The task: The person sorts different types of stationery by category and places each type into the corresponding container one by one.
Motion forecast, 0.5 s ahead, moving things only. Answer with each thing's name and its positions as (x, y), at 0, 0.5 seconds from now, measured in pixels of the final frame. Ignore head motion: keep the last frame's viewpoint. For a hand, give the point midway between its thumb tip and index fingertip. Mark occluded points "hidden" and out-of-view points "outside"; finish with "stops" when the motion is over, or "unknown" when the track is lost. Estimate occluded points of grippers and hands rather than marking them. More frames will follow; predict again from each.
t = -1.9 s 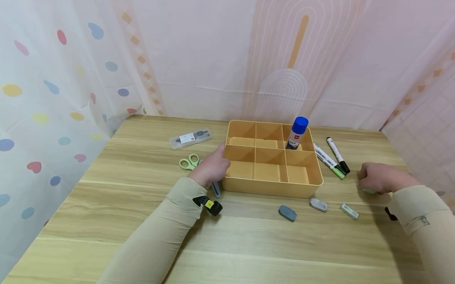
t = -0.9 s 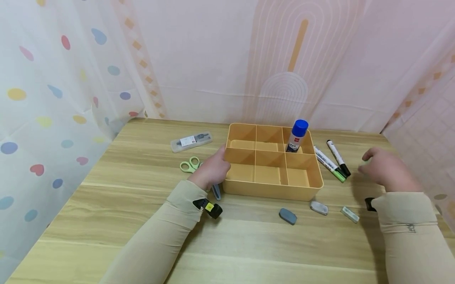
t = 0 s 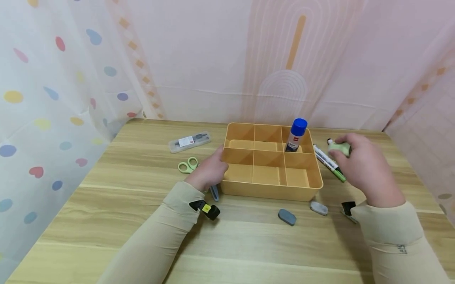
light green pencil sharpener: (340, 149) (311, 159)
right hand: (320, 147) (294, 157)

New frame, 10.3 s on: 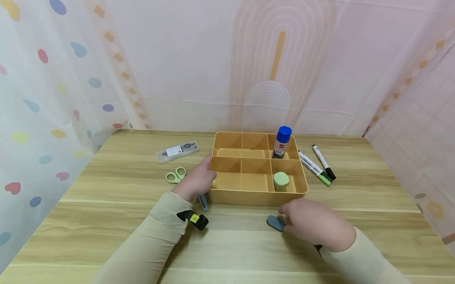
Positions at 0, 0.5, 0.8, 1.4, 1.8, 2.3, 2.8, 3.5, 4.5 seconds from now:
dark blue-gray eraser: (276, 223) (273, 222) (272, 222) (270, 223) (267, 215) (264, 184) (259, 174) (256, 177) (249, 181)
right hand: (272, 224) (264, 224) (261, 222) (260, 222) (253, 215) (249, 184) (245, 176) (241, 178) (240, 180)

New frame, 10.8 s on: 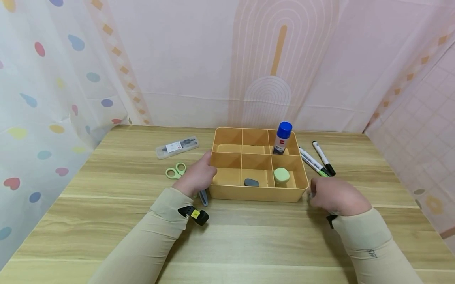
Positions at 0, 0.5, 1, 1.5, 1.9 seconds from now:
light gray eraser: (311, 196) (321, 183) (331, 165) (304, 161) (278, 163)
right hand: (302, 198) (310, 187) (318, 169) (290, 163) (268, 165)

